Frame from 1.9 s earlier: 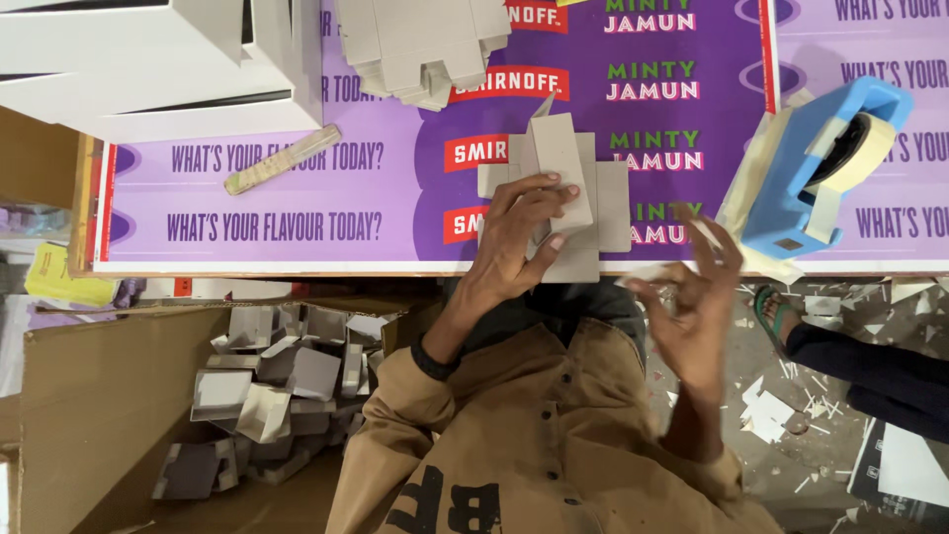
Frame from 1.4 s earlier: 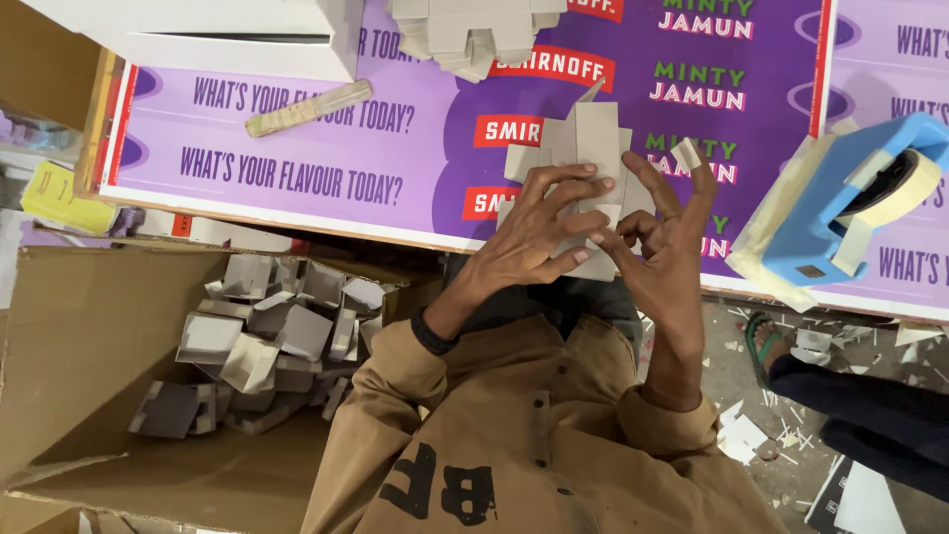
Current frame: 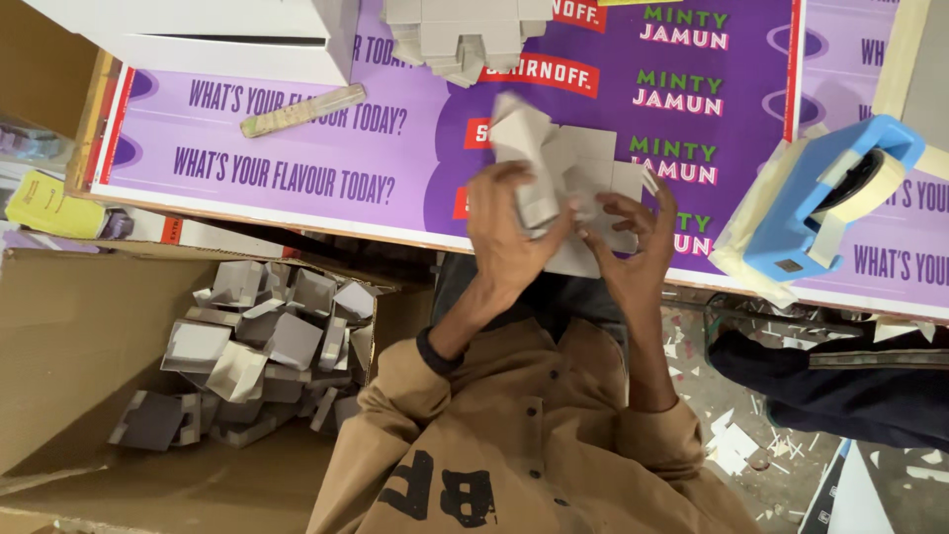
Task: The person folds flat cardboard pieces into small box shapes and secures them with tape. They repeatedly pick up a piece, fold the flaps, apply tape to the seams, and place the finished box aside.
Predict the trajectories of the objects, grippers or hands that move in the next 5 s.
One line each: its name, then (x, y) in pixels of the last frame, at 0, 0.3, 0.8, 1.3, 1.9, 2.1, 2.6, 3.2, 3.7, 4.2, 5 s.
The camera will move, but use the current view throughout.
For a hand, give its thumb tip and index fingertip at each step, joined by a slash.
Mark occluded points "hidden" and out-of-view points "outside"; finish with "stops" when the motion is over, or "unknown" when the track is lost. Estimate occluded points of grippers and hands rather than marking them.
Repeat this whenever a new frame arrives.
grey cardboard box blank: (526, 160) (590, 157) (585, 158) (596, 167) (603, 164) (604, 164) (607, 163) (619, 277) (580, 169) (600, 171) (602, 169)
small piece of masking tape: (649, 179) (691, 206) (654, 204) (641, 207) (603, 237) (608, 219) hidden hidden hidden hidden hidden
left hand: (564, 203)/(531, 185) (548, 227)/(539, 202) (563, 224)/(574, 203) (585, 221)/(581, 197) (588, 219)/(596, 204) (588, 241)/(594, 211) (611, 237)/(612, 216) (550, 242)/(551, 165) (607, 205)/(586, 148) (604, 230)/(617, 197) (605, 225)/(616, 194)
right hand: (583, 231)/(649, 176) (594, 241)/(705, 198) (603, 219)/(668, 181) (602, 221)/(651, 186) (613, 233)/(702, 184) (611, 218)/(689, 169) (609, 225)/(649, 183) (684, 295)/(675, 253) (606, 238)/(627, 199) (614, 223)/(609, 208) (618, 222)/(618, 196)

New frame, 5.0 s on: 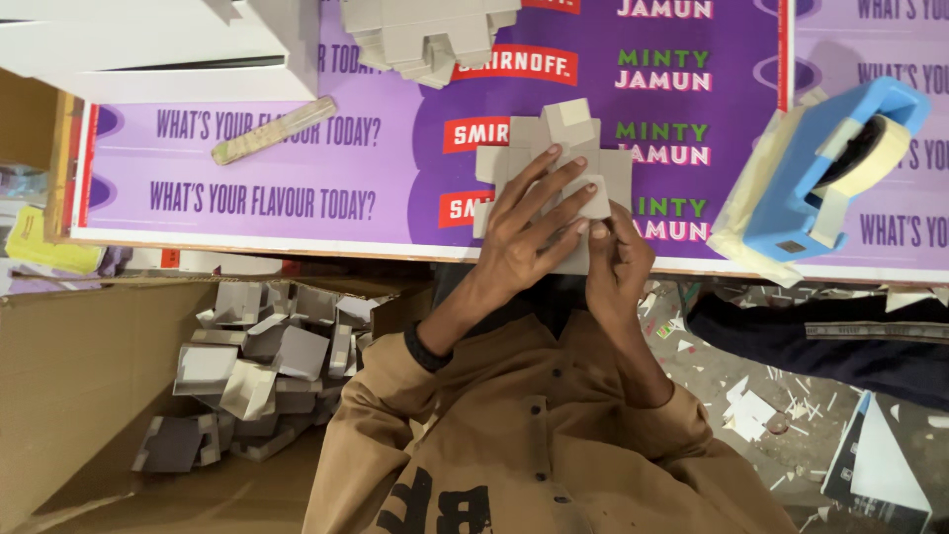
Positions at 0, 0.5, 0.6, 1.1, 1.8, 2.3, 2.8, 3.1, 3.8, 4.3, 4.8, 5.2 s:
grey cardboard box blank: (572, 163) (582, 161) (579, 163) (575, 168) (577, 164) (578, 159) (572, 169) (558, 171) (540, 171) (550, 175) (542, 174) (553, 171)
small piece of masking tape: hidden hidden hidden (804, 262) outside (892, 281) (691, 154) (659, 152) (608, 168) (589, 190) (593, 203) (590, 244)
small piece of masking tape: hidden hidden hidden hidden (855, 207) (765, 285) (587, 223) hidden hidden hidden hidden hidden
left hand: (582, 223)/(589, 190) (590, 222)/(591, 194) (588, 220)/(587, 195) (586, 221)/(584, 199) (582, 220)/(582, 199) (573, 230)/(582, 196) (572, 259)/(569, 214) (573, 245)/(585, 190) (571, 233)/(551, 192) (542, 240)/(542, 204) (560, 229)/(557, 218) (565, 228)/(562, 214)
right hand: (594, 218)/(593, 189) (869, 236)/(849, 222) (849, 231)/(836, 229) (810, 260)/(811, 282) (843, 227)/(947, 221) (780, 285)/(900, 282) (590, 222)/(697, 166) (584, 224)/(671, 164) (560, 227)/(623, 161) (569, 238)/(598, 185) (568, 238)/(605, 193) (595, 236)/(628, 207)

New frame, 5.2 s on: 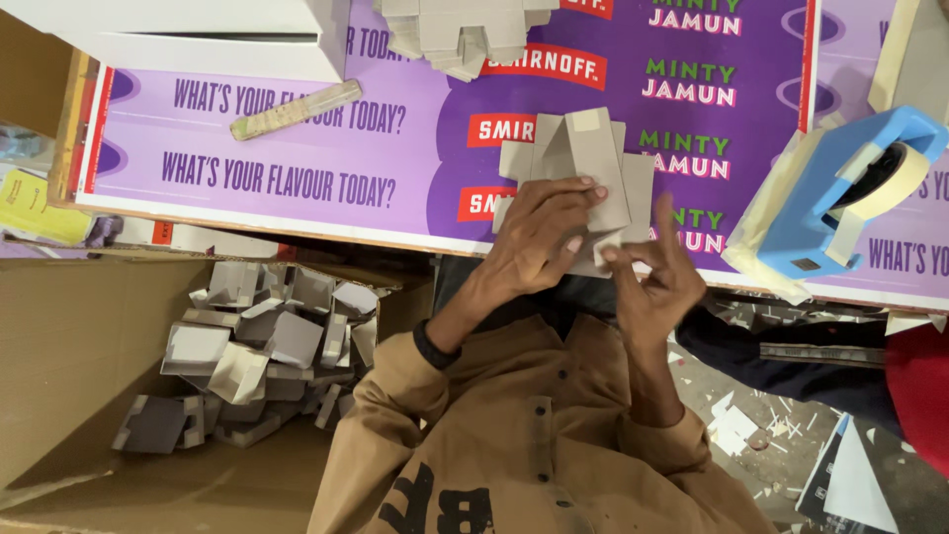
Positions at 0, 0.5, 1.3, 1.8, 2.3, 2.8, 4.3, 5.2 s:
grey cardboard box blank: (586, 171) (581, 167) (585, 166) (572, 183) (221, 374) stops
grey cardboard box blank: hidden hidden hidden hidden (569, 195) (589, 193) (625, 203) (593, 166)
left hand: (586, 230)/(584, 215) (588, 239)/(597, 201) (567, 226)/(590, 190) (529, 247)/(523, 206) (503, 233)/(515, 190) (565, 260)/(489, 157) (576, 199)/(567, 158) (601, 229)/(614, 202)
right hand: (613, 240)/(649, 214) (596, 232)/(648, 188) (578, 237)/(619, 181) (616, 236)/(652, 209) (611, 208)/(666, 170) (640, 201)/(675, 165) (681, 237)/(669, 200) (608, 224)/(615, 208)

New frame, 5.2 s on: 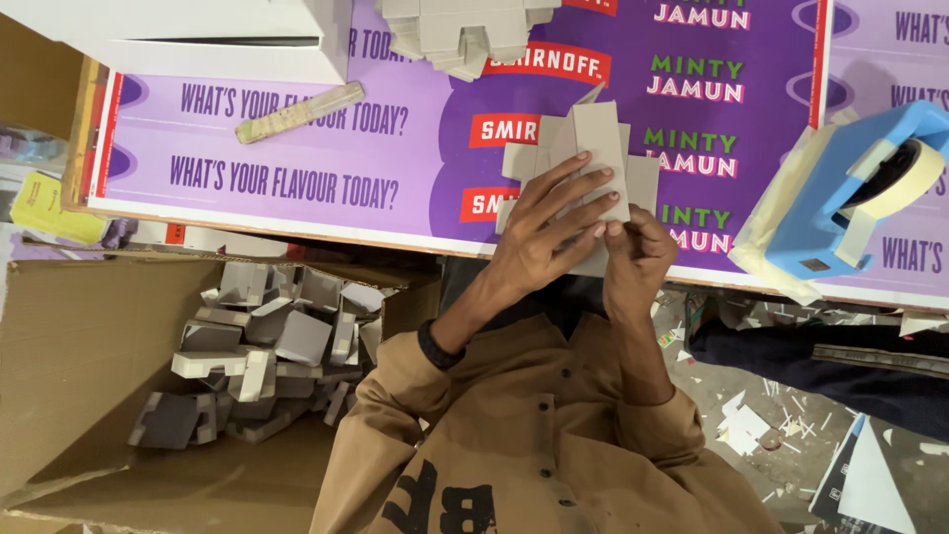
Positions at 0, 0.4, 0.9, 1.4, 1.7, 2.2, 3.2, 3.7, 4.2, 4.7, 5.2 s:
small piece of masking tape: hidden hidden hidden hidden (855, 232) (832, 275) outside (915, 296) (805, 228) (691, 156) (666, 164)
small piece of masking tape: hidden hidden hidden hidden hidden hidden (871, 256) (823, 285) (629, 294) (600, 219) hidden
left hand: (600, 227)/(613, 199) (599, 224)/(611, 196) (602, 231)/(614, 199) (601, 219)/(612, 198) (600, 225)/(611, 199) (600, 224)/(612, 200) (601, 230)/(609, 205) (597, 231)/(605, 209) (588, 232)/(596, 203) (590, 273)/(593, 222) (591, 252)/(605, 200)
right hand: (609, 222)/(616, 205) (611, 227)/(631, 220) (609, 228)/(624, 218) (902, 272)/(888, 254) (863, 242)/(870, 239) (825, 285)/(830, 301) (866, 271)/outside (821, 294)/(926, 298) (640, 292)/(764, 255) (598, 225)/(701, 161) (595, 226)/(674, 163)

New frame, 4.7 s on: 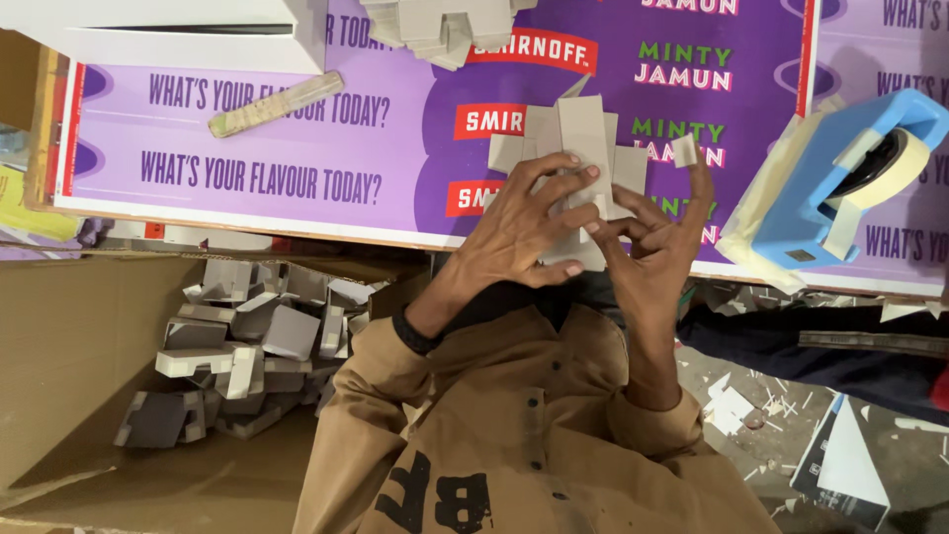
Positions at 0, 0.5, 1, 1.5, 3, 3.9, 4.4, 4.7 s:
grey cardboard box blank: (583, 163) (585, 166) (573, 162) (578, 163) (598, 167) (608, 210) (578, 211) (580, 166)
small piece of masking tape: (684, 150) (658, 159) (621, 156) (663, 203) (598, 221) hidden hidden hidden
left hand: (582, 271)/(584, 218) (583, 249)/(596, 196) (579, 224)/(584, 187) (528, 220)/(515, 186) (584, 248)/(605, 212) (534, 217)/(504, 138) (561, 227)/(567, 171) (605, 216)/(580, 151)
right hand: (589, 222)/(694, 156) (587, 222)/(667, 157) (570, 213)/(635, 155) (561, 234)/(655, 185) (604, 225)/(665, 174) (648, 248)/(692, 197) (630, 237)/(664, 192) (592, 220)/(600, 198)

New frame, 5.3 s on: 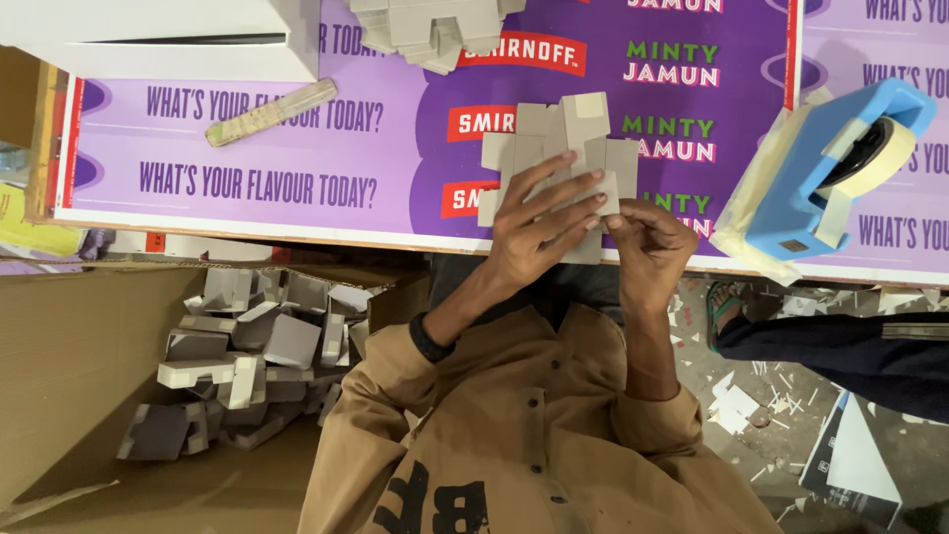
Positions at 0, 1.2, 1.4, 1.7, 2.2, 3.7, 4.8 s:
small piece of masking tape: hidden (835, 225) (864, 224) (908, 228) outside (653, 192) (608, 192)
left hand: (598, 223)/(603, 199) (604, 218)/(607, 205) (602, 219)/(604, 206) (599, 219)/(603, 206) (597, 216)/(602, 203) (586, 221)/(598, 183) (547, 234)/(559, 206)
right hand: (610, 214)/(616, 204) (850, 228)/(846, 228) (860, 234)/(858, 250) (834, 284)/(849, 303) (846, 234)/outside (586, 226)/(657, 179) (569, 235)/(622, 177)

